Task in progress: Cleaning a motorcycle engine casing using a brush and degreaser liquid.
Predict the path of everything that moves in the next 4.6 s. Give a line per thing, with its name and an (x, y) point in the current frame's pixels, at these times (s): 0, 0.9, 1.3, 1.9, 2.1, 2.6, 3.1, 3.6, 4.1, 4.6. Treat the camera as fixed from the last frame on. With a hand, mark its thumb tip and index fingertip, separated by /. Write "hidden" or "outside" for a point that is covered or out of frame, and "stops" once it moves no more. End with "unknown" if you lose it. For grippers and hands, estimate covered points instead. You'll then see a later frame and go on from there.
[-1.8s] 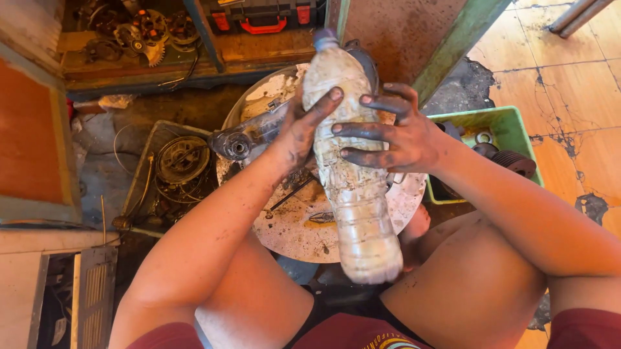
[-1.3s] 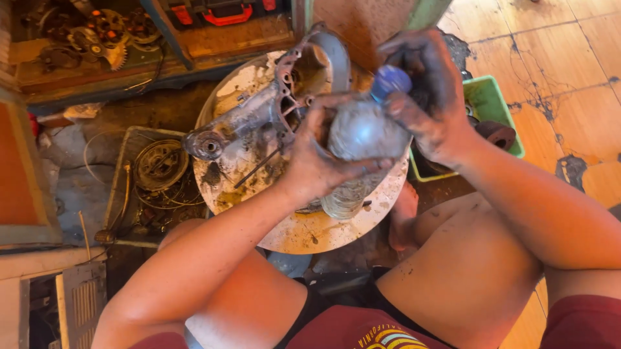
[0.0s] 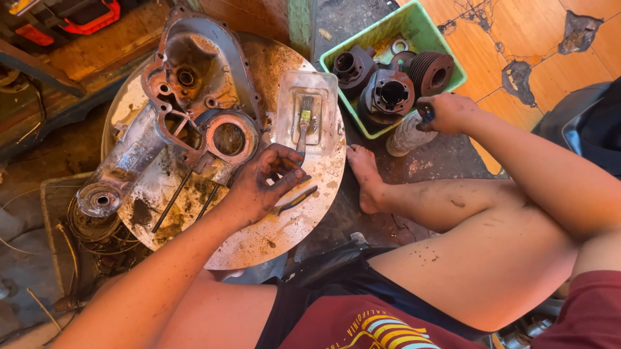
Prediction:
clear plastic bottle with blue cap: (410, 133) (399, 147) (399, 147) hidden hidden hidden hidden hidden hidden hidden
black-handled paintbrush: (304, 128) (304, 128) (295, 136) (157, 102) (97, 162) (117, 154) (108, 160) (123, 132) (144, 154) (135, 161)
grey metal engine casing: (182, 113) (182, 113) (182, 113) (194, 124) (205, 122) (191, 115) (186, 107) (196, 120) (203, 110) (196, 113)
left hand: (300, 173)/(301, 160) (290, 171)/(292, 156) (210, 174)/(208, 163) (36, 186)/(31, 174) (46, 184)/(49, 172) (41, 192)/(52, 186) (49, 169)/(76, 170) (96, 169)/(96, 156) (106, 163)/(112, 153) (99, 164)/(108, 153)
right hand: (422, 130)/(428, 120) (386, 121)/(383, 88) (309, 144)/(290, 143) (165, 113)/(147, 100) (114, 166)/(97, 159) (119, 156)/(118, 146) (116, 168)/(115, 154) (115, 153)/(123, 131) (139, 164)/(132, 155) (134, 179)/(124, 161)

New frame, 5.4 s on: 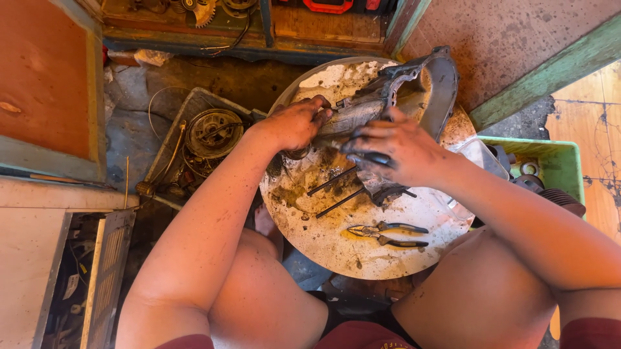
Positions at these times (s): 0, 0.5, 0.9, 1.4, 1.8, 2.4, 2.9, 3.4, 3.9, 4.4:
black-handled paintbrush: (357, 152) (374, 146) (409, 113) (420, 102) (390, 135) (378, 139) (387, 139) (391, 141) (382, 144) (380, 146)
right hand: (357, 161)/(351, 151) (365, 151)/(365, 137) (413, 107)/(411, 108) (411, 108)/(415, 106) (390, 144)/(388, 136) (374, 150)/(373, 141) (374, 146)/(378, 132) (390, 149)/(389, 140) (376, 149)/(377, 139) (372, 152)/(375, 141)

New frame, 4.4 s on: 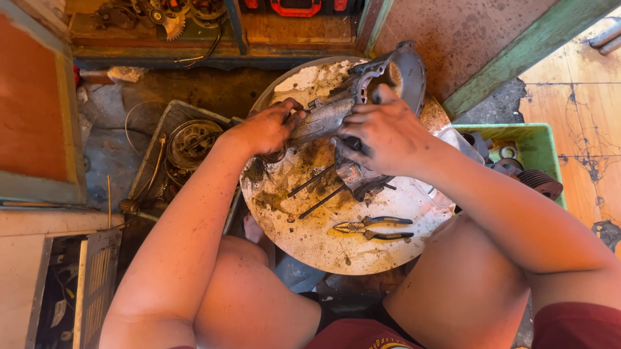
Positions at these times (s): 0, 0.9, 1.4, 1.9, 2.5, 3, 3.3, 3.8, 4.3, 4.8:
black-handled paintbrush: (349, 142) (386, 127) (393, 138) (421, 132) (388, 147) (389, 141) (393, 135) (394, 143) (402, 144) (399, 118)
grey metal engine casing: (344, 111) (351, 116) stops
right hand: (343, 148)/(345, 138) (382, 129)/(382, 122) (397, 142)/(393, 135) (432, 140)/(426, 129) (393, 159)/(389, 148) (391, 153)/(389, 141) (394, 151)/(393, 138) (395, 150)/(392, 143) (405, 152)/(398, 144) (406, 126)/(397, 121)

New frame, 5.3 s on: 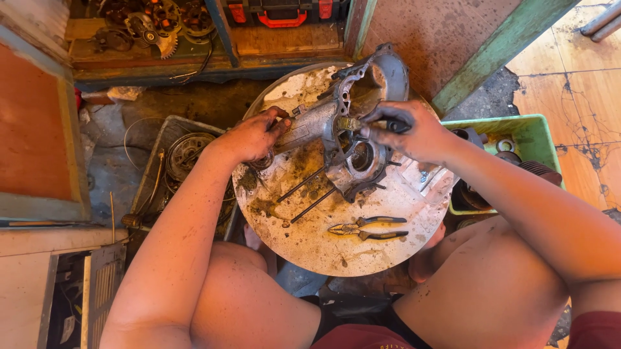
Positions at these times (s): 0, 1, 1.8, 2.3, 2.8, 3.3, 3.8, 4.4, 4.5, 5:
black-handled paintbrush: (371, 126) (367, 125) (335, 128) (267, 158) (269, 177) (284, 171) (286, 139) (312, 135) (328, 129) (302, 139)
grey metal engine casing: (337, 121) (338, 122) (328, 123) (315, 122) (314, 119) (322, 117) (324, 116) (324, 118) (325, 120) (328, 115)
left hand: (282, 122)/(282, 119) (284, 124)/(281, 120) (241, 124)/(248, 123) (230, 171)/(221, 130) (250, 177)/(248, 129) (253, 170)/(251, 130) stops
right hand: (369, 133)/(367, 127) (364, 133)/(360, 125) (338, 136)/(341, 127) (283, 174)/(289, 163) (285, 183)/(287, 174) (291, 182)/(294, 171) (301, 151)/(302, 143) (336, 145)/(327, 127) (339, 141)/(332, 126) (315, 147)/(313, 136)

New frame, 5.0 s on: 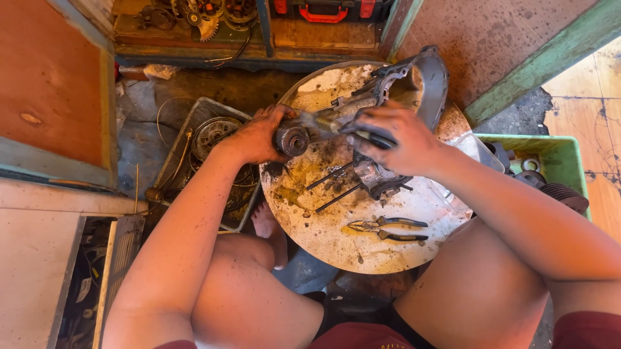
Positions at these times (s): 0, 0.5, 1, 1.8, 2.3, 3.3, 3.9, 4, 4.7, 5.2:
black-handled paintbrush: (351, 131) (391, 108) (477, 79) (444, 96) (512, 75) (471, 173) (476, 170) stops
grey metal engine casing: (371, 112) (368, 121) (379, 120) (388, 117) (384, 119) (389, 119) (373, 123) (372, 120) (367, 115) (347, 92)
left hand: (288, 160)/(290, 117) (288, 161)/(290, 118) (302, 164)/(305, 98) (350, 140)/(352, 96) (350, 142)/(352, 98) (349, 142)/(352, 98) (255, 98)/(259, 140) (255, 101)/(264, 146) (274, 71)/(269, 79) (272, 15)/(242, 4)
right hand: (358, 141)/(356, 130) (370, 117)/(371, 105) (472, 87)/(463, 75) (435, 108)/(427, 92) (496, 75)/(486, 70) (447, 167)/(444, 152) (406, 111)/(422, 69) (379, 130)/(384, 78) (362, 143)/(368, 100) (349, 127)/(382, 87)

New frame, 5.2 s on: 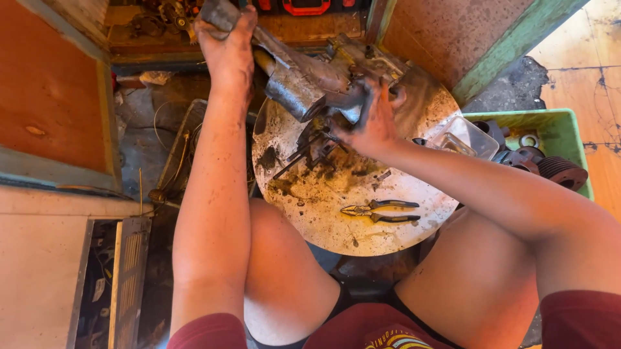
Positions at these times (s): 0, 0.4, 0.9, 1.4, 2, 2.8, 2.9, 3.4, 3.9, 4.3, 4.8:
black-handled paintbrush: (446, 145) (446, 145) (446, 145) (446, 145) (420, 146) (438, 154) (445, 151) (483, 126) (446, 103) (422, 123) (413, 125)
grey metal engine casing: (325, 85) (338, 89) (350, 89) (360, 104) (342, 100) (331, 117) (332, 118) (340, 113) (336, 109) stops
left hand: (247, 16)/(218, 8) (307, 20)/outside (356, 22)/(341, 3) (355, 88)/(342, 46) (289, 123)/(269, 98) (265, 190)/(264, 154) (265, 198)/(264, 160) (283, 178)/(279, 145) (302, 173)/(293, 153) (301, 173)/(294, 149) (300, 176)/(289, 148)
right hand: (331, 120)/(359, 78) (354, 132)/(365, 80) (359, 141)/(368, 91) (344, 152)/(343, 121) (405, 157)/(400, 154) (437, 168)/(438, 161) (442, 166)/(444, 157) (468, 138)/(464, 143) (433, 124)/(434, 111) (420, 134)/(417, 128) (417, 133)/(414, 129)

